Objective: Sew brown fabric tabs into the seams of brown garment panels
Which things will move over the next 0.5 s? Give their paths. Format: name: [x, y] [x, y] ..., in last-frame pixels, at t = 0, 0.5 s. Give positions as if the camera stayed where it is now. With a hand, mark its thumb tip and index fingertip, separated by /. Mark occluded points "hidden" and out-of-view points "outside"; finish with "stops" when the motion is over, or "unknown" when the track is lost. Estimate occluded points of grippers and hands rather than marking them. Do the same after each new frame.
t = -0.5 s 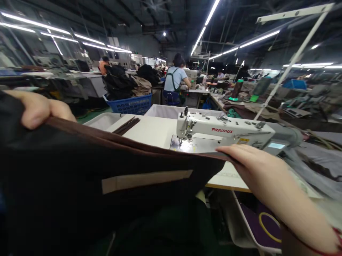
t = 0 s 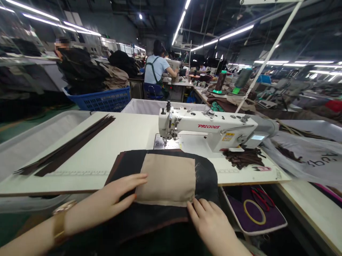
brown garment panel with black lining: [163, 191] [161, 181]
left hand: [133, 191]/[146, 177] [165, 160]/[166, 151]
right hand: [200, 209]/[190, 201] [203, 186]/[199, 177]

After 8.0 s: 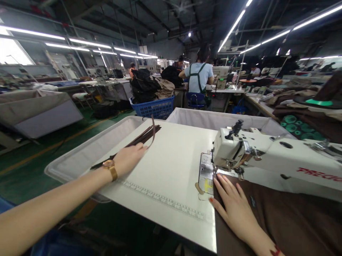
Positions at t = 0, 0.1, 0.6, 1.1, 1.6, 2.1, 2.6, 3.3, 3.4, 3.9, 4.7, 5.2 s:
brown garment panel with black lining: [278, 224] [281, 239] outside outside [282, 249] [277, 230] [278, 228] [274, 222] [275, 223] outside outside outside
long brown fabric strip: [149, 144] [159, 171] [190, 225] [196, 242] [216, 217] [217, 205] [217, 204] [216, 205] [217, 206] [217, 230] [223, 254] outside
left hand: [139, 154]/[144, 153] [146, 178]/[152, 179] [186, 185]/[200, 177] [186, 223]/[202, 212] [209, 198]/[220, 197] [206, 196]/[218, 192] [207, 193]/[217, 190] [209, 193]/[217, 188] [210, 194]/[217, 188] [211, 209]/[218, 199] [221, 245]/[221, 247] outside
right hand: [212, 198]/[214, 179] [212, 197]/[214, 180] [213, 200]/[214, 181] [219, 199]/[216, 183] [220, 202]/[217, 185] [221, 202]/[216, 182] [220, 200]/[216, 181] [220, 197]/[216, 180] [221, 198]/[216, 180] [225, 212]/[220, 191] [238, 250]/[231, 217] [238, 249]/[231, 216]

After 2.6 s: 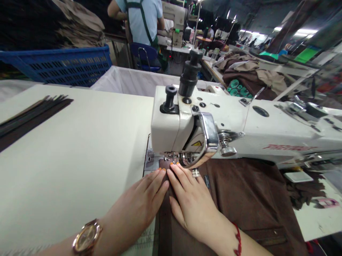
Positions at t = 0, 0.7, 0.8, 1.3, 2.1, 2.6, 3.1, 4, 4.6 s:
brown garment panel with black lining: [232, 213] [229, 208] [229, 208] outside outside outside outside outside [216, 241]
long brown fabric strip: [165, 213] [164, 213] [165, 214] outside outside outside outside outside [166, 252]
left hand: [154, 195]/[168, 183] [157, 193]/[168, 180] [158, 193]/[168, 180] [158, 217]/[169, 198] outside outside outside outside [156, 233]/[170, 220]
right hand: [172, 196]/[167, 171] [172, 192]/[167, 169] [173, 192]/[167, 169] [177, 210]/[171, 183] outside/[184, 219] outside/[184, 218] outside/[185, 219] [198, 221]/[188, 197] [193, 185]/[185, 168]

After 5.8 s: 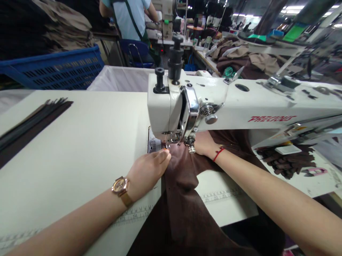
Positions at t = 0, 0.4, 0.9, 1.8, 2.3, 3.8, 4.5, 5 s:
brown garment panel with black lining: [190, 192] [211, 227] [171, 217] [149, 203] [146, 199] [143, 195] [139, 196] [143, 193]
long brown fabric strip: [171, 188] [166, 193] [172, 160] [160, 198] [164, 189] [168, 167] [164, 170] [166, 190]
left hand: [165, 160]/[171, 157] [152, 248]/[150, 238] [124, 135]/[132, 138] [158, 202]/[166, 184] [152, 200]/[160, 194] [162, 180]/[166, 179] [156, 181]/[156, 189] [153, 195]/[161, 190]
right hand: [185, 135]/[188, 141] [189, 188]/[176, 179] [183, 187]/[177, 185] [178, 198]/[170, 179] [175, 205]/[168, 194] [174, 177]/[171, 178] [163, 192]/[168, 182] [174, 198]/[169, 195]

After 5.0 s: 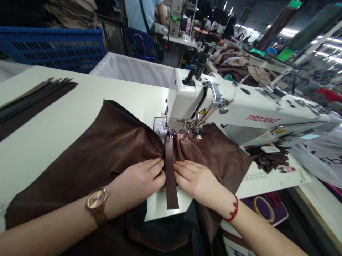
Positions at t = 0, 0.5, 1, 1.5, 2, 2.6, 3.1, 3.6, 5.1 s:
brown garment panel with black lining: [150, 174] [150, 177] [147, 170] [144, 169] [146, 169] [145, 169] [147, 169] [149, 171] [146, 175]
long brown fabric strip: [170, 173] [171, 170] [171, 144] [171, 148] [172, 151] [172, 149] [176, 158] [169, 173] [168, 154]
left hand: [159, 177]/[165, 174] [166, 176]/[173, 176] [169, 154]/[172, 154] [167, 156]/[165, 163] [165, 161]/[170, 161] [169, 161]/[166, 165] [170, 166]/[171, 170] [153, 200]/[167, 180] [151, 210]/[168, 181]
right hand: [178, 180]/[173, 177] [179, 181]/[172, 179] [181, 152]/[173, 149] [168, 162]/[171, 156] [174, 157]/[172, 158] [177, 158]/[173, 158] [177, 167]/[179, 173] [172, 193]/[170, 189] [173, 163]/[175, 173]

